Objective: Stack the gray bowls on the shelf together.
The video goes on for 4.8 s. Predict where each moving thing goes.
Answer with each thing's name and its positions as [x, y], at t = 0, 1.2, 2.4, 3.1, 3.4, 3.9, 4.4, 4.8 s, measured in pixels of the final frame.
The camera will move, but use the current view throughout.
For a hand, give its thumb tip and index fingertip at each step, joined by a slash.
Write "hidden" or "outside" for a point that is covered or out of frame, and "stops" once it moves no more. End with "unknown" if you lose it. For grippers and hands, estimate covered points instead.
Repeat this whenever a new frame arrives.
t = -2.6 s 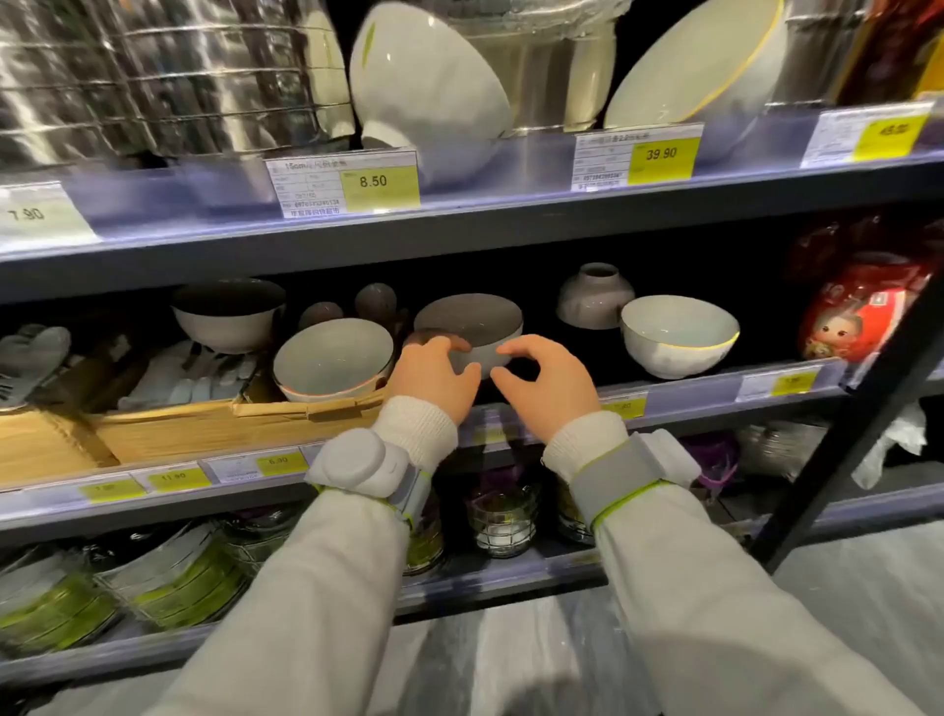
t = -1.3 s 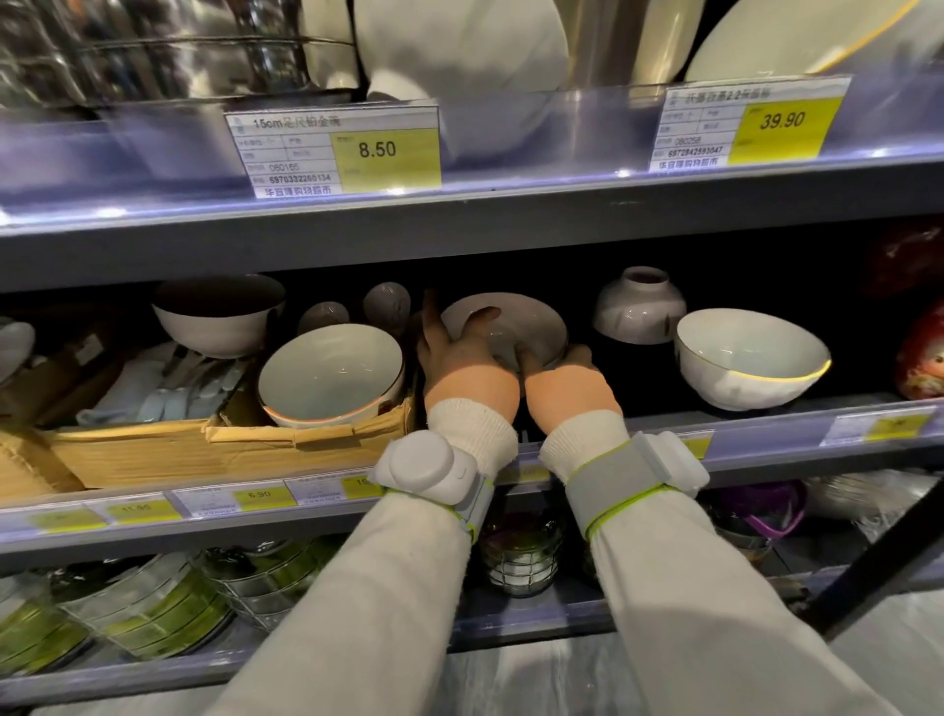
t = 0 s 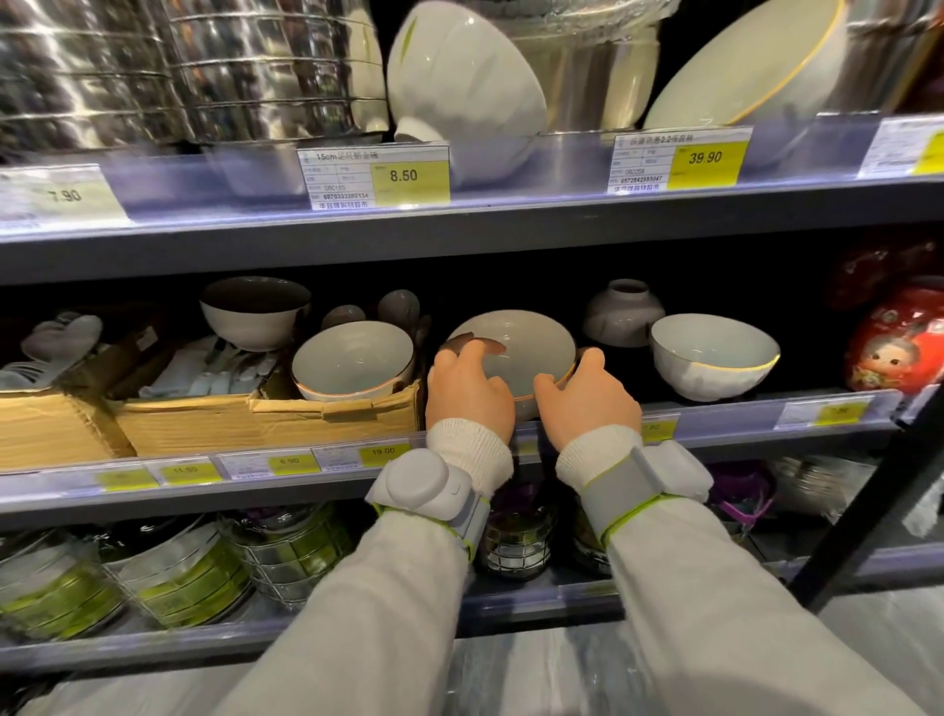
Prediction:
large gray bowl with orange rim: [510, 359] [494, 361] [478, 389] stops
gray bowl with orange rim: [354, 363] [354, 363] [354, 363] [352, 356] [351, 345] [388, 315] [466, 311] [496, 331]
left hand: [485, 375]/[497, 345] [484, 371]/[477, 348] [342, 368]/[309, 367] [325, 378]/[321, 391] [316, 371]/[318, 379] [339, 338]/[336, 346] [420, 325]/[414, 339] [458, 340]/[448, 364]
right hand: [547, 371]/[571, 372] [503, 367]/[533, 368] [379, 384]/[402, 363] [347, 401]/[373, 387] [347, 387]/[372, 379] [381, 371]/[418, 365] [456, 356]/[494, 361] [484, 367]/[518, 365]

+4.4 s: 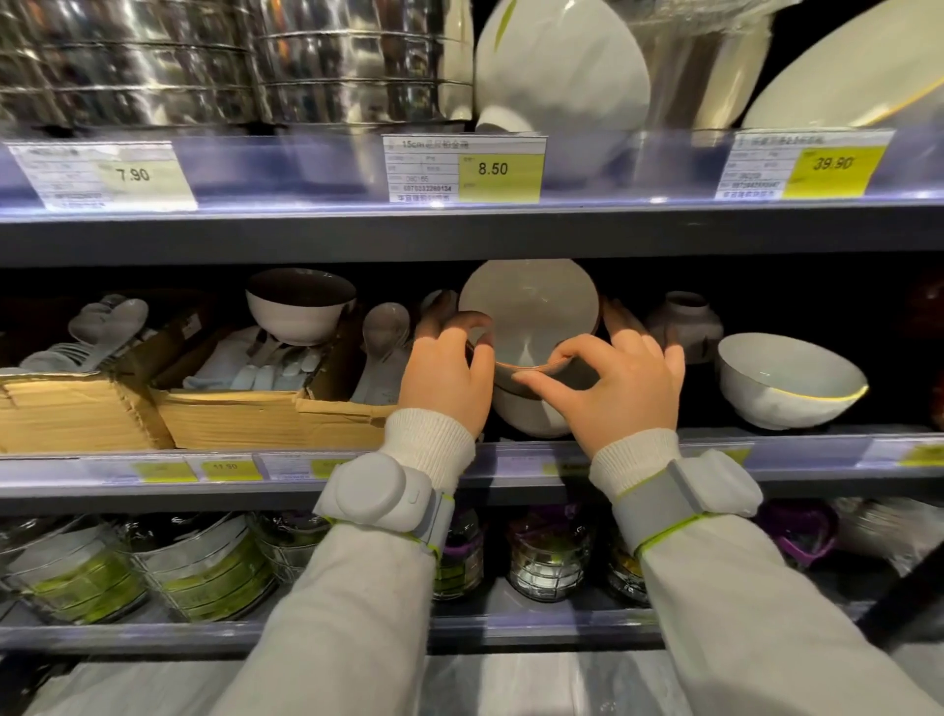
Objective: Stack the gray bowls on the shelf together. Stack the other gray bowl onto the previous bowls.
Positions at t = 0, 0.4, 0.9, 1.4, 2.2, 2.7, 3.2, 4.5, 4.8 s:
gray bowl with orange rim: [528, 319] [557, 342] [549, 367] [547, 372] [541, 364] stops
gray bowl with dark rim: [301, 306] [301, 306] [301, 306] [301, 306] [301, 306] [301, 306] [293, 299] [291, 294] [301, 286]
left hand: [477, 332]/[466, 345] [516, 349]/[500, 373] [514, 358]/[502, 372] [513, 360]/[502, 378] [508, 368]/[493, 347] [406, 335]/[396, 322] [329, 309]/[293, 299] [293, 308]/[264, 304] [290, 297]/[283, 293]
right hand: [517, 367]/[553, 375] [542, 381]/[577, 379] [538, 381]/[576, 369] [538, 381]/[580, 386] [518, 376]/[539, 357] [419, 365]/[436, 332] [341, 346]/[357, 319] [315, 322]/[323, 317] [310, 312]/[317, 298]

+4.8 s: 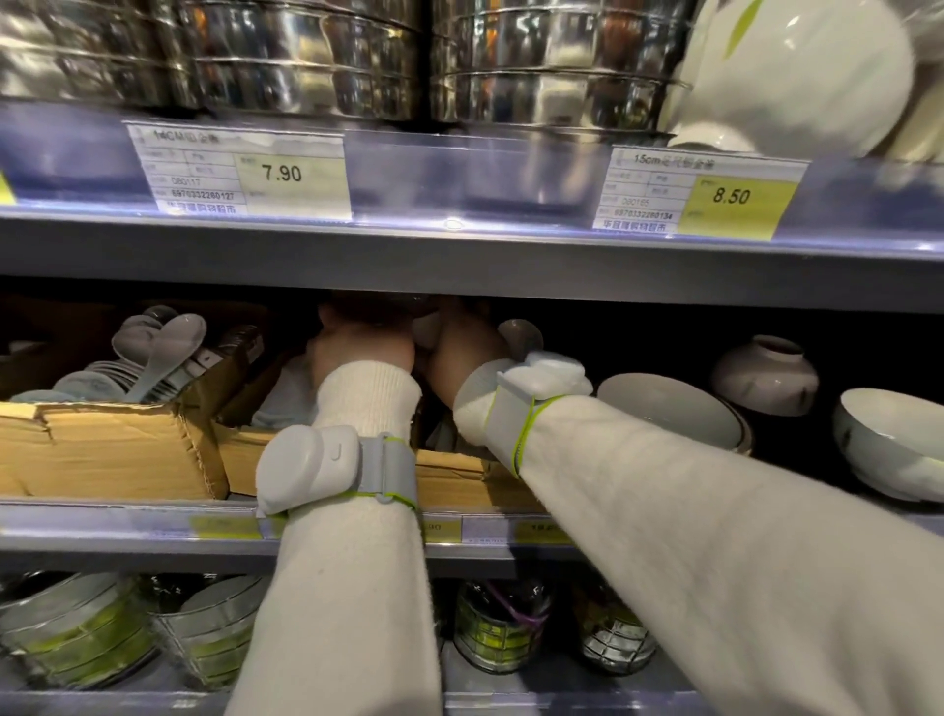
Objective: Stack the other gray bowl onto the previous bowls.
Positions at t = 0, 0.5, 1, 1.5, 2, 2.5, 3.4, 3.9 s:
gray bowl with dark rim: [386, 310] [483, 321] [592, 344] [658, 355] [658, 374] [663, 394] [662, 390] [639, 394]
left hand: [375, 322]/[361, 316] [489, 325]/[466, 338] [590, 371]/[558, 394] [639, 380]/[627, 424] [638, 399]/[635, 447] [649, 400]/[638, 452] [704, 420]/[643, 405] [892, 466]/[863, 422]
right hand: [404, 342]/[406, 324] [499, 362]/[528, 320] [614, 409]/[647, 389] [666, 417]/[706, 403] [671, 430]/[706, 409] [673, 438]/[713, 415] [712, 447]/[753, 400] [863, 495]/[883, 429]

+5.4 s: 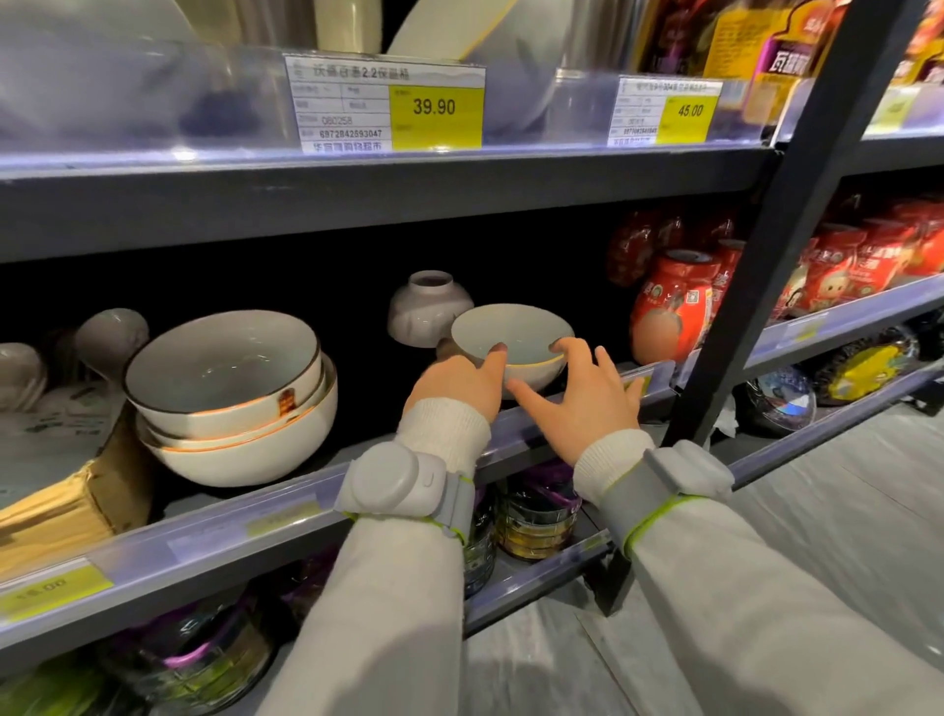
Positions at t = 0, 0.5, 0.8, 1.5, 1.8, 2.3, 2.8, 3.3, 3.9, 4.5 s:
pale bowl with yellow rim: [512, 343] [509, 342] [503, 334] [450, 310] [415, 292] [302, 293] [211, 314] [223, 331] [232, 336] [210, 346]
left hand: [497, 340]/[465, 365] [489, 342]/[469, 375] [481, 336]/[470, 385] [414, 318]/[391, 342] [375, 298]/[341, 322] [236, 304]/[212, 339] [129, 347]/[145, 386] [143, 374]/[165, 412] [166, 369]/[162, 403] [344, 374]/[336, 357]
right hand: [512, 377]/[548, 347] [503, 375]/[547, 370] [493, 373]/[540, 366] [434, 363]/[490, 349] [390, 349]/[454, 325] [270, 345]/[342, 319] [166, 385]/[245, 363] [186, 400]/[260, 371] [199, 401]/[294, 364] [359, 387]/[405, 348]

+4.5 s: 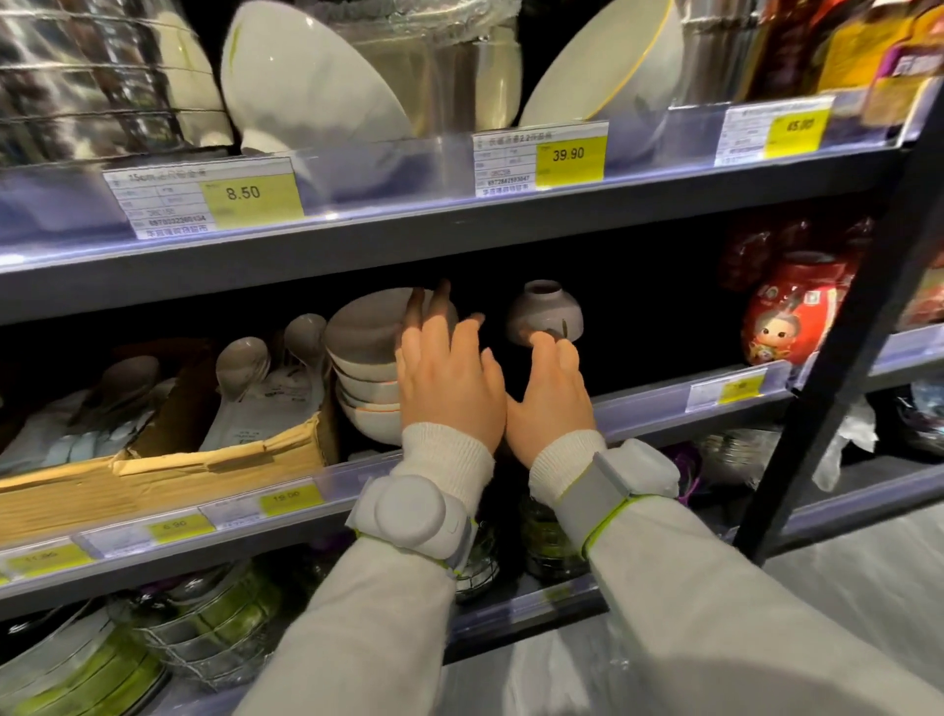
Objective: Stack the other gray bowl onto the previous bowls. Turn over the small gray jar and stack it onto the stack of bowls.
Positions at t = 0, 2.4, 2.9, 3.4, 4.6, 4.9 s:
small gray footed bowl: [544, 313] [567, 285] [577, 314] [584, 326] [532, 345] [528, 351]
right hand: [488, 370]/[523, 341] [570, 282]/[577, 295] [582, 290]/[606, 309] [618, 325]/[608, 337] [577, 348]/[579, 359] [576, 356]/[583, 359]

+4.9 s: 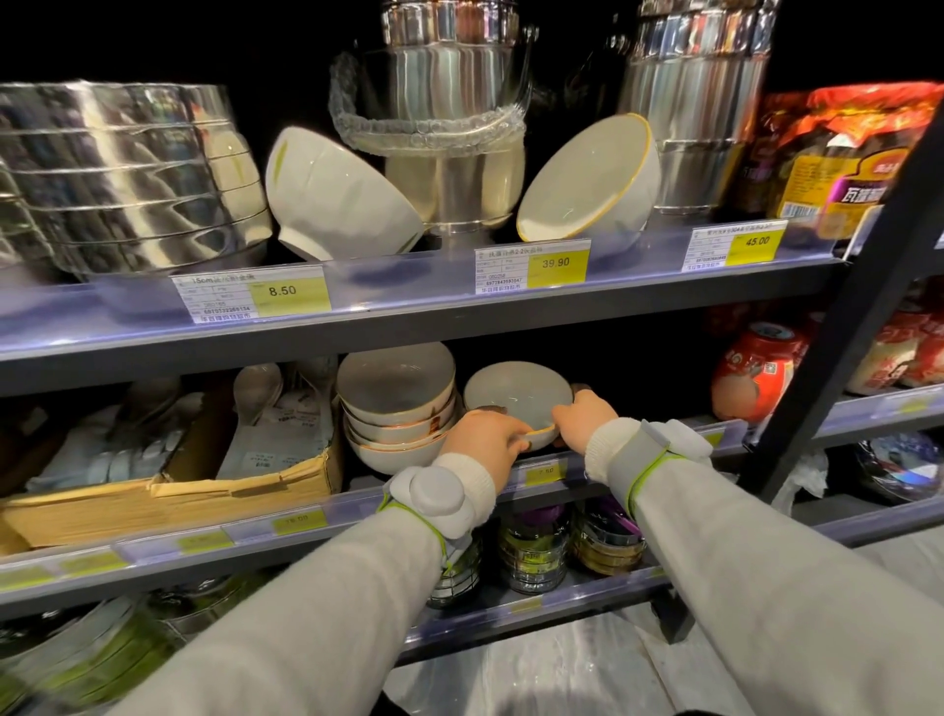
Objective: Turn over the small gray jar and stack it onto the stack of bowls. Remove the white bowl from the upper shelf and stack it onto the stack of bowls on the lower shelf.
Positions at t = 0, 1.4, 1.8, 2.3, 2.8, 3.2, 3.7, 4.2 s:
white bowl with green leaf mark: [342, 199] [342, 199] [342, 199] [342, 199] [342, 199] [380, 212] [382, 214] [389, 192]
left hand: [521, 432]/[522, 434] [511, 439]/[511, 405] [478, 429]/[479, 386] [375, 291]/[387, 242] [352, 193]/[340, 113] [402, 203]/[365, 143] [393, 199]/[347, 203] [403, 143]/[364, 107]
right hand: [560, 407]/[567, 408] [525, 405]/[541, 372] [485, 411]/[498, 362] [429, 321]/[436, 270] [403, 200]/[416, 163] [373, 245]/[406, 198] [369, 239]/[411, 238] [376, 184]/[423, 196]

